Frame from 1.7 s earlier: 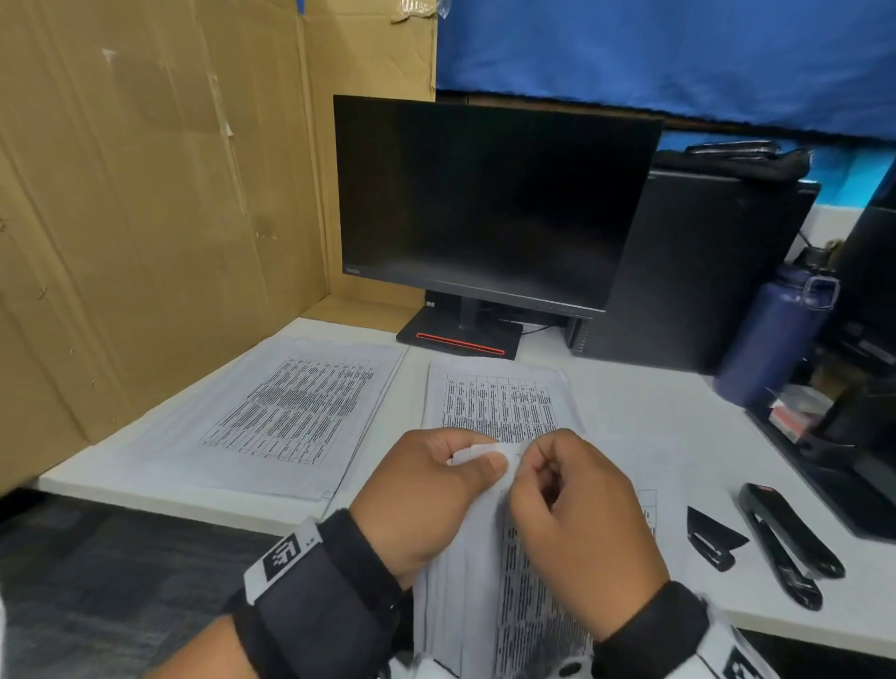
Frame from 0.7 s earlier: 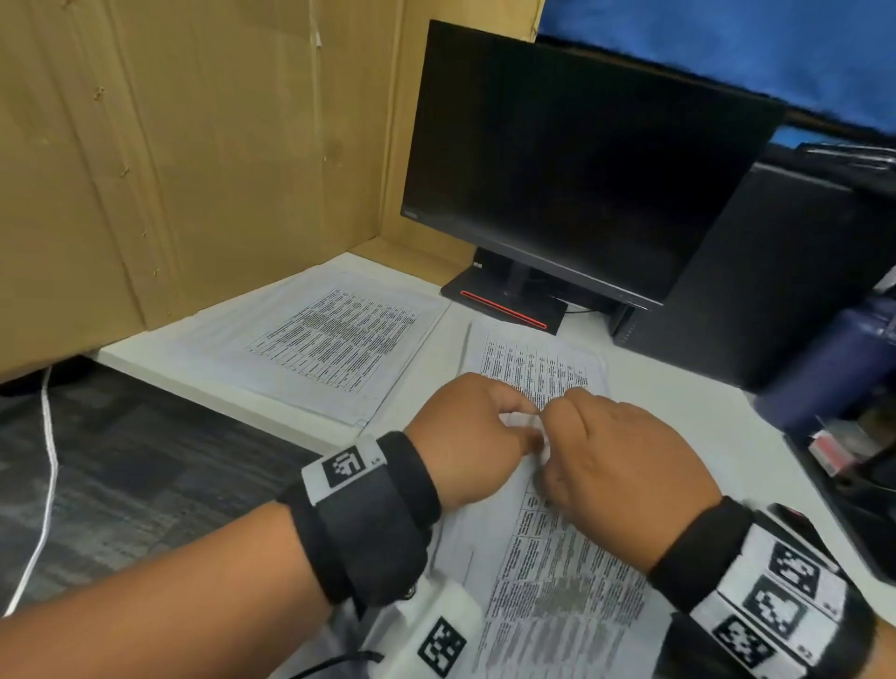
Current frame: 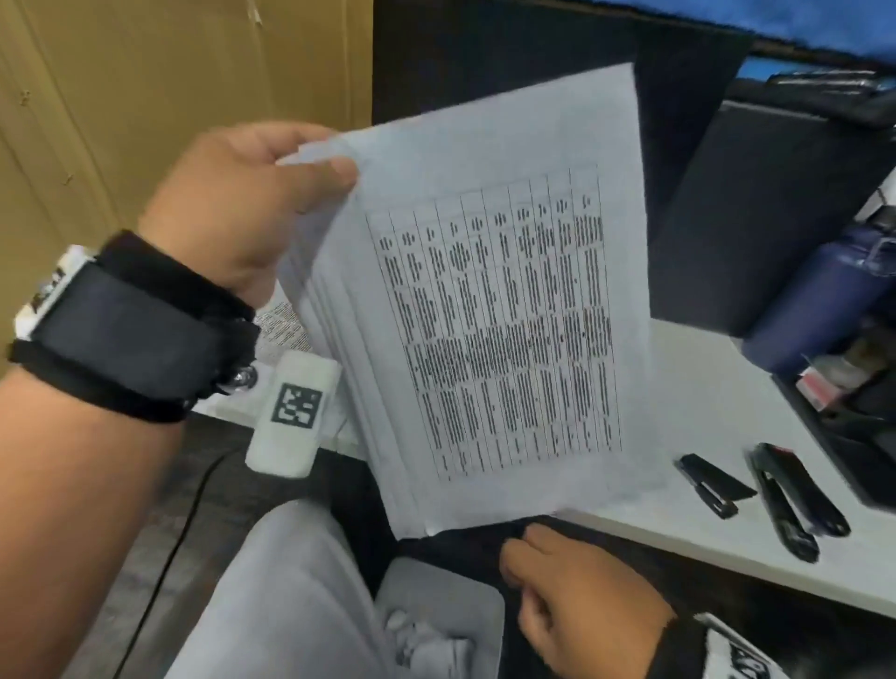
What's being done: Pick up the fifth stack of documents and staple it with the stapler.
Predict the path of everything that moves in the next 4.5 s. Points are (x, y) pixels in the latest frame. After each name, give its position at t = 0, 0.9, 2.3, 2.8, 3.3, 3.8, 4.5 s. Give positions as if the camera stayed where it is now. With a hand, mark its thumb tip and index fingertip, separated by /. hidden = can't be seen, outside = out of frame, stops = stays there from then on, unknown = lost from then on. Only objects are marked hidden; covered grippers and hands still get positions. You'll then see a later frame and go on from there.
stack of printed documents: (483, 322) (594, 311) (570, 274) (588, 326) (601, 383) (541, 283) (575, 244)
left hand: (353, 170)/(360, 153) (521, 91)/(538, 76) (465, 330)/(479, 305) (471, 325)/(487, 299) (463, 315)/(478, 326) (551, 181)/(573, 198) (475, 225)/(491, 217)
right hand: (532, 605)/(519, 594) (671, 313)/(684, 267) (658, 303)/(659, 298) unknown

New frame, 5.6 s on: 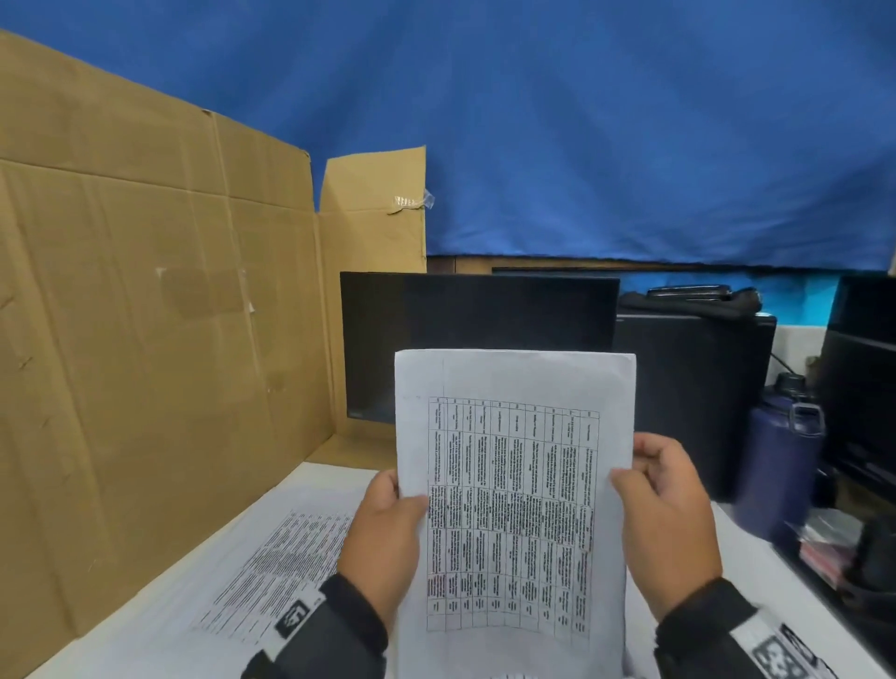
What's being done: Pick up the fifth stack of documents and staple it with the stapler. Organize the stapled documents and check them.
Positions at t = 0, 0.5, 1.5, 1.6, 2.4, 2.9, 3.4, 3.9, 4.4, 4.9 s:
stack of printed documents: (511, 511) (517, 523) (516, 536) (517, 534) outside outside outside outside (526, 590) (523, 608)
left hand: (420, 504)/(435, 486) (416, 501)/(443, 499) (426, 518)/(443, 503) (425, 514)/(446, 508) (420, 610)/(425, 612) outside outside outside (445, 564)/(438, 546) (434, 563)/(429, 551)
right hand: (616, 474)/(612, 453) (623, 485)/(603, 481) (616, 492)/(586, 466) (617, 489)/(588, 467) (791, 676)/outside (804, 536)/(780, 567) (776, 583)/(721, 588) (723, 584)/(700, 648) (797, 650)/outside outside

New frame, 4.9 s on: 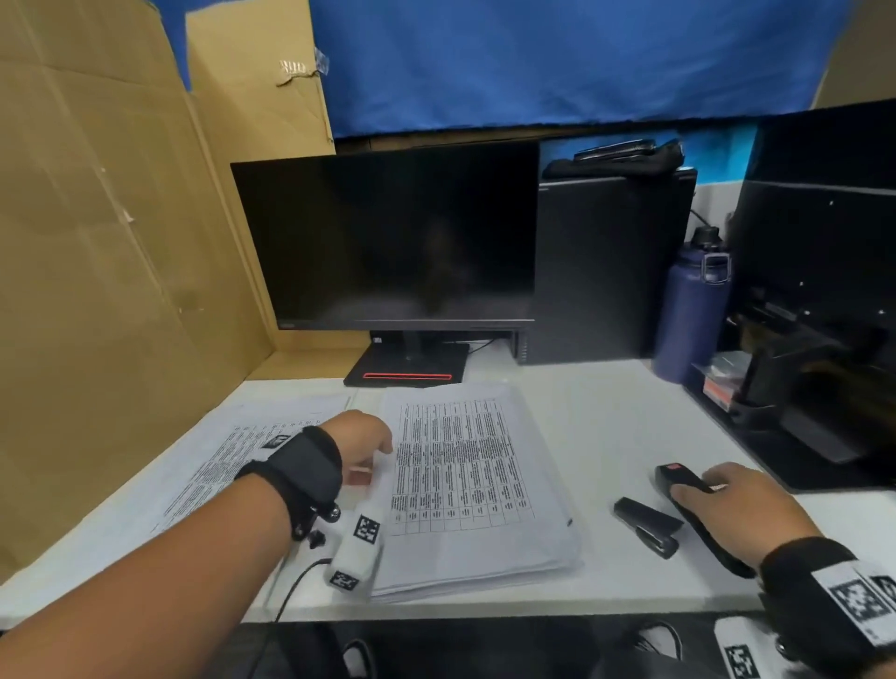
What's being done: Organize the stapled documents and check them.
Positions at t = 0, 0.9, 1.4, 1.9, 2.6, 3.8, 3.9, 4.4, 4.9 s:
stack of printed documents: (459, 469) (338, 436) stops
stack of printed documents: (217, 462) (238, 482) (201, 354) (393, 362) (373, 371) (443, 535) (435, 537) (415, 566) (445, 569)
black stapler with orange tab: (700, 515) (662, 519) stops
small black staple remover: (648, 526) (642, 507) (630, 448) (553, 374) (610, 258) (430, 448) (420, 452) (400, 499) (418, 500)
left hand: (376, 447)/(372, 438) (171, 479)/(170, 481) (128, 392)/(119, 403) (319, 435)/(302, 436) (230, 299)/(229, 251) (373, 483)/(394, 464) (374, 481)/(399, 465) (365, 500)/(393, 484) (373, 497)/(387, 491)
right hand: (673, 484)/(697, 497) (651, 517)/(649, 529) (586, 442)/(592, 426) (510, 346)/(521, 334) (513, 273)/(546, 244) (409, 461)/(413, 437) (405, 466)/(412, 443) (394, 521)/(378, 494) (408, 517)/(401, 493)

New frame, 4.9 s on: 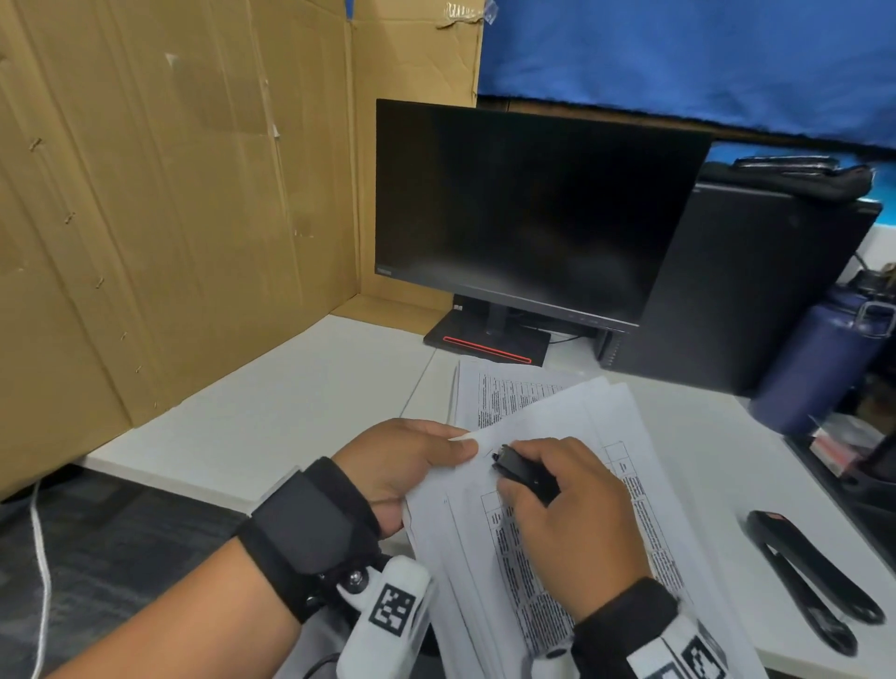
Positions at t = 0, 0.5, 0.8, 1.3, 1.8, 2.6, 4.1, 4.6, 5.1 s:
stack of printed documents: (553, 546) (603, 531) (621, 528) (626, 534) (629, 544) (634, 540) (622, 545) (552, 547) (591, 559)
small black staple remover: (525, 472) (540, 460) (539, 459) (535, 465) (536, 468) (534, 465) (494, 467) (548, 445) (700, 499)
left hand: (472, 456)/(483, 454) (489, 442)/(500, 442) (493, 441)/(505, 438) (488, 449)/(506, 450) (482, 451)/(498, 453) (486, 454)/(502, 457) (463, 471)/(469, 476) (453, 467)/(456, 469) (465, 465)/(475, 470)
right hand: (504, 485)/(505, 460) (511, 473)/(520, 447) (510, 473)/(517, 453) (504, 478)/(516, 454) (510, 476)/(513, 446) (508, 474)/(512, 448) (478, 472)/(479, 465) (534, 452)/(532, 447) (651, 421)/(660, 423)

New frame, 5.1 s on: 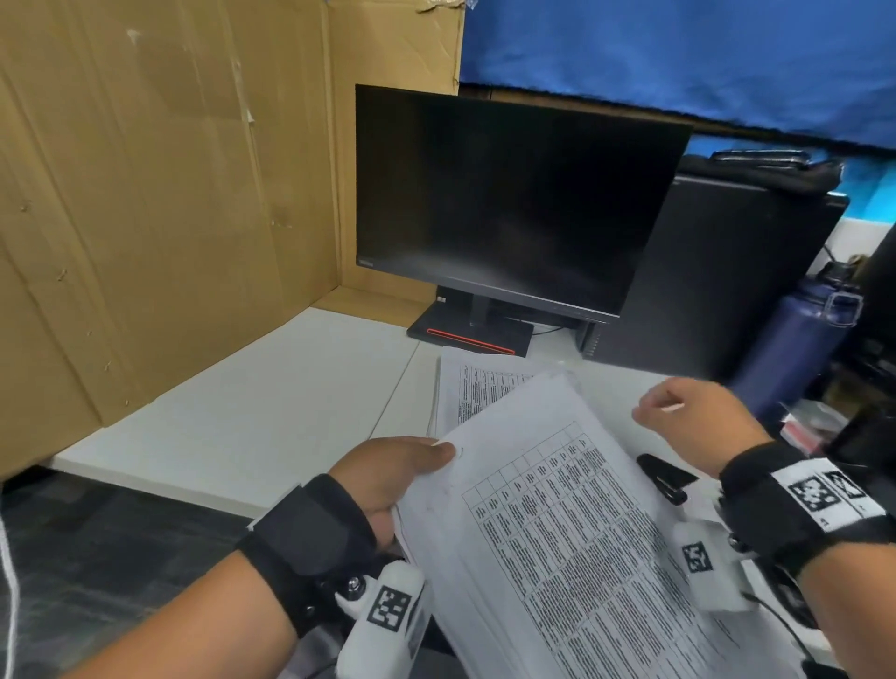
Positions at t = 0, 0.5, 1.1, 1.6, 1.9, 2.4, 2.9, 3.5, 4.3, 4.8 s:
stack of printed documents: (574, 546) (555, 582) (563, 598) (489, 449) (447, 368) (477, 386) (576, 531) (601, 326) (555, 344) (533, 333)
left hand: (450, 457)/(460, 462) (519, 483)/(523, 483) (524, 491)/(531, 503) (386, 331)/(400, 340) (302, 262)/(311, 260) (339, 277)/(356, 278) (433, 350)/(452, 336) (481, 331)/(490, 290) (448, 361)/(476, 333) (440, 318)/(460, 304)
right hand: (631, 410)/(640, 413) (534, 492)/(531, 495) (549, 493)/(547, 532) (525, 578)/(531, 581) (487, 668)/(473, 670) (527, 667)/(526, 657) (648, 493)/(633, 467) (693, 338)/(712, 304) (666, 323)/(658, 330) (634, 304)/(640, 281)

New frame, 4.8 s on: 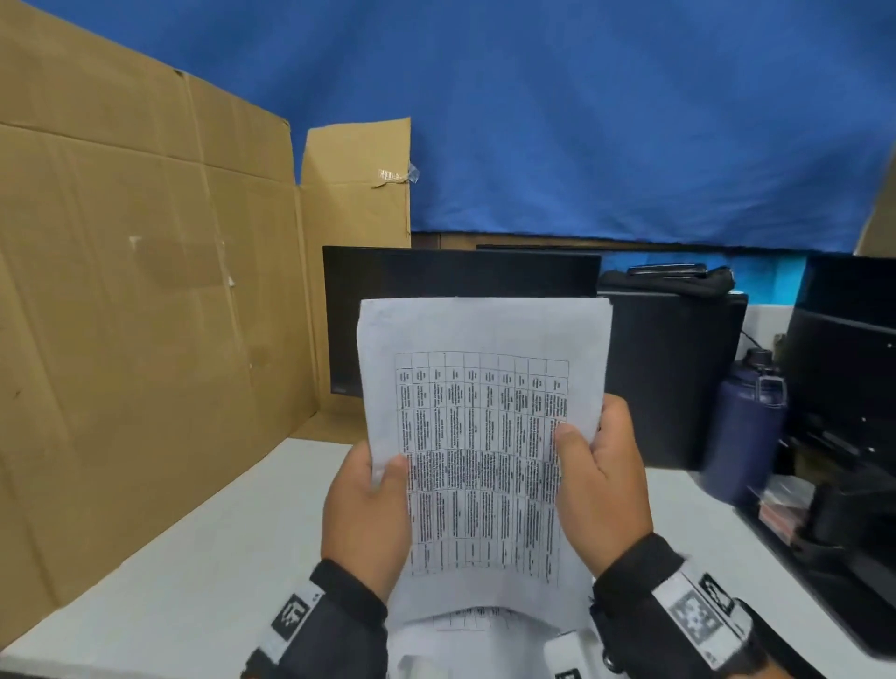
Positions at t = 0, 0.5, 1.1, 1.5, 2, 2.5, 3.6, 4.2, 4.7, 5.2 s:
stack of printed documents: (480, 462) (490, 468) (473, 440) (482, 444) (493, 463) (492, 466) (488, 462) (486, 466) (486, 467) (466, 585)
black stapler with orange tab: (777, 647) (777, 647) (777, 647) (777, 647) (777, 647) (777, 647) (777, 647) (777, 647) (777, 647) (752, 634)
left hand: (397, 455)/(413, 440) (384, 523)/(409, 511) (409, 368)/(366, 269) (401, 442)/(414, 419) (395, 446)/(403, 415) (398, 467)/(421, 440) (411, 488)/(425, 467) (410, 501)/(427, 482) (406, 476)/(423, 479) (378, 579)/(386, 601)
right hand: (563, 426)/(562, 407) (567, 460)/(592, 431) (538, 408)/(545, 412) (555, 459)/(553, 446) (576, 417)/(625, 350) (575, 374)/(578, 311) (550, 472)/(539, 459) (545, 470)/(538, 452) (554, 490)/(547, 482) (712, 612)/(774, 668)

